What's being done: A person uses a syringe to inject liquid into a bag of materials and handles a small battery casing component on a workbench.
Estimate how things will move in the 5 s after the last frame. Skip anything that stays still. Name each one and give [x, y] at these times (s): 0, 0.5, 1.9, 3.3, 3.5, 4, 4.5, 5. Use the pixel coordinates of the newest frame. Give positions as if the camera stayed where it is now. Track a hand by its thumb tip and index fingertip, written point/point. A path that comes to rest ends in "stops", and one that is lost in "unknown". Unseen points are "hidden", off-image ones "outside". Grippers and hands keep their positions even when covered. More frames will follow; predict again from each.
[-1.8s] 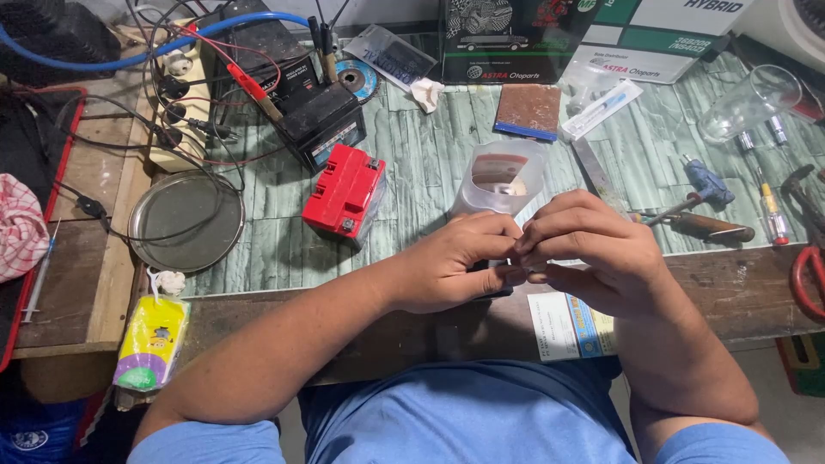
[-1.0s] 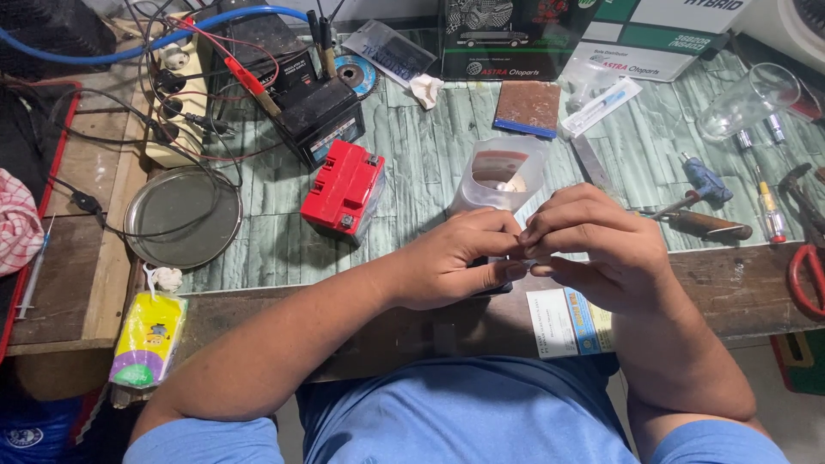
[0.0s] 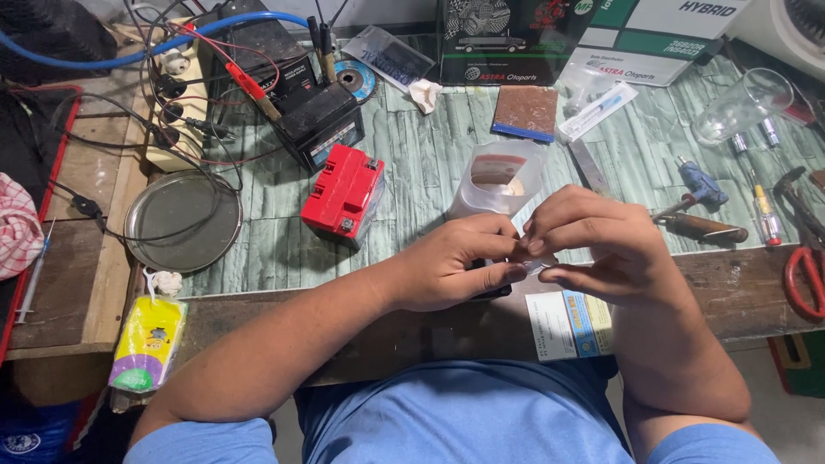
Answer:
clear syringe with blue needle hub: [532, 264] [533, 264] [603, 164] [595, 161] [599, 157] [594, 164] [602, 161] [603, 160]
left hand: [521, 268]/[522, 278] [520, 269]/[511, 264] [496, 234]/[468, 242] [499, 245]/[473, 249] stops
right hand: [531, 273]/[532, 258] [522, 284]/[521, 256] [603, 170]/[676, 163] [593, 167]/[651, 143] [599, 155]/[659, 126] [602, 168]/[655, 135] [615, 162]/[668, 129] [615, 158]/[662, 131]

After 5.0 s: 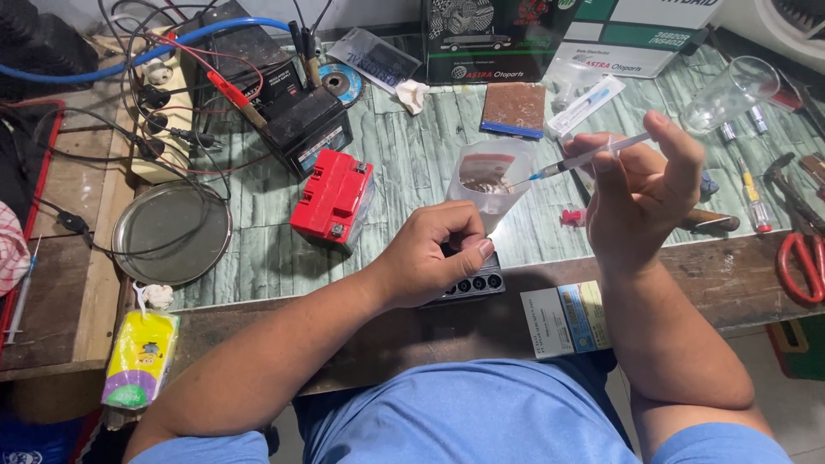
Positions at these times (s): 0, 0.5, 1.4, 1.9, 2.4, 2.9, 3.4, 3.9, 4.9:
clear syringe with blue needle hub: [590, 156] [592, 152] [586, 155] [578, 160] [566, 165] [556, 250] [510, 270] [504, 272] hidden
left hand: [488, 248]/[466, 256] [489, 246]/[467, 254] [488, 245]/[464, 256] [488, 244]/[464, 255] [489, 243]/[460, 255] [490, 240]/[440, 255] [491, 241]/[442, 257] [500, 257]/[468, 259] [513, 262]/[518, 264]
right hand: [602, 153]/[648, 125] [610, 149]/[655, 125] [617, 144]/[644, 127] [602, 147]/[629, 135] [583, 157]/[607, 141] [580, 256]/[586, 231] [529, 280]/[521, 263] [519, 288]/[505, 268] [522, 266]/[511, 255]

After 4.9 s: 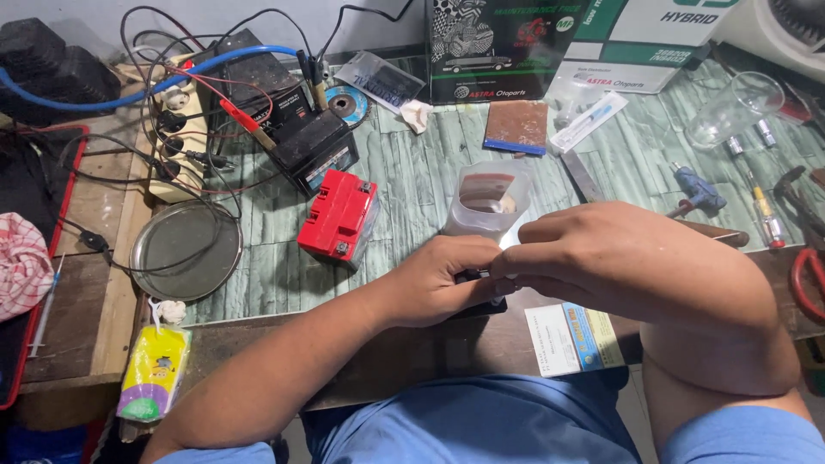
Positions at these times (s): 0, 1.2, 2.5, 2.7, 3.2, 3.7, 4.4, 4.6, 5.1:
left hand: [510, 284]/[517, 286] [512, 293]/[520, 292] [516, 295]/[509, 300] [515, 293]/[516, 295] [509, 292]/[520, 290] [510, 293]/[525, 290] [510, 299]/[516, 281] [509, 305]/[506, 287] [503, 290]/[510, 275]
right hand: [520, 287]/[510, 277] [531, 285]/[529, 279] [537, 281]/[532, 273] [540, 279]/[532, 272] [543, 287]/[523, 264] [544, 287]/[522, 263] [535, 296]/[525, 274] [534, 294]/[528, 272] [522, 296]/[504, 251]

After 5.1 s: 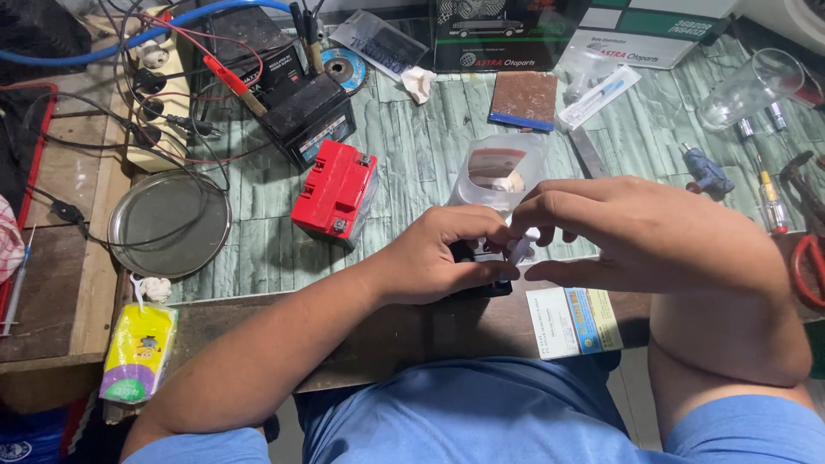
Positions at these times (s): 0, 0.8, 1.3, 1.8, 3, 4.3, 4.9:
clear syringe with blue needle hub: [522, 247] [593, 89] [579, 91] [563, 100] [625, 102] [598, 182] [544, 224]
left hand: [513, 272]/[521, 257] [471, 205]/[449, 196] [493, 243]/[469, 241] [506, 261]/[478, 261] [511, 271]/[472, 273] [500, 263]/[462, 276] [478, 230]/[455, 256]
right hand: [533, 278]/[516, 232] [595, 77]/[637, 25] [571, 82]/[611, 32] [564, 94]/[592, 46] [641, 89]/[695, 50] [599, 214]/[597, 212] [562, 204]/[568, 188]

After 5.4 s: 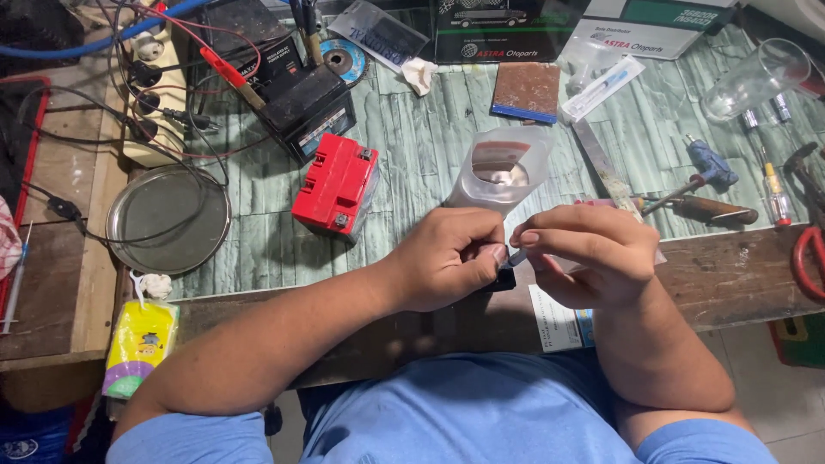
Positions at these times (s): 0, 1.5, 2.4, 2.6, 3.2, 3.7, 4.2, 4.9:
clear syringe with blue needle hub: [517, 258] [521, 248] hidden hidden [522, 243] [531, 246] stops
left hand: [504, 248]/[480, 262] [520, 260]/[538, 250] [518, 264]/[525, 262] [521, 263]/[527, 258] [521, 258]/[519, 264] [521, 259]/[540, 252] [520, 261]/[534, 253] [523, 264]/[529, 259]

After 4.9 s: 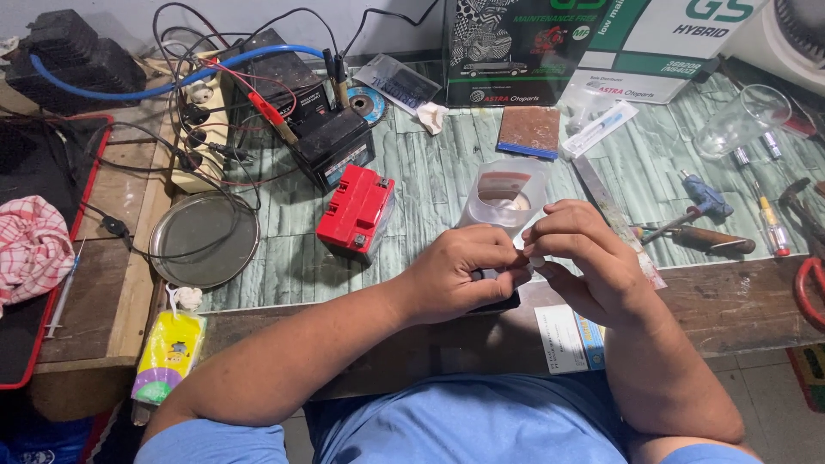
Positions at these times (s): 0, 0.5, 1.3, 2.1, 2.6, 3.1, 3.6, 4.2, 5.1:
clear syringe with blue needle hub: [534, 260] [537, 260] [538, 261] [525, 274] [552, 246] [607, 147] [568, 161] [560, 172] [550, 181]
left hand: [524, 278]/[530, 274] [524, 279]/[530, 273] [524, 278]/[540, 266] [505, 265]/[495, 256] [475, 235]/[473, 236] [487, 244]/[480, 243] [503, 253]/[490, 267] [509, 261]/[494, 274] [513, 257]/[498, 273]
right hand: [535, 261]/[527, 251] [539, 259]/[529, 248] [542, 256]/[536, 245] [517, 302]/[509, 227] [541, 269]/[582, 185] [600, 150]/[658, 93] [565, 165]/[590, 130] [561, 168]/[583, 135] [552, 172]/[562, 148]

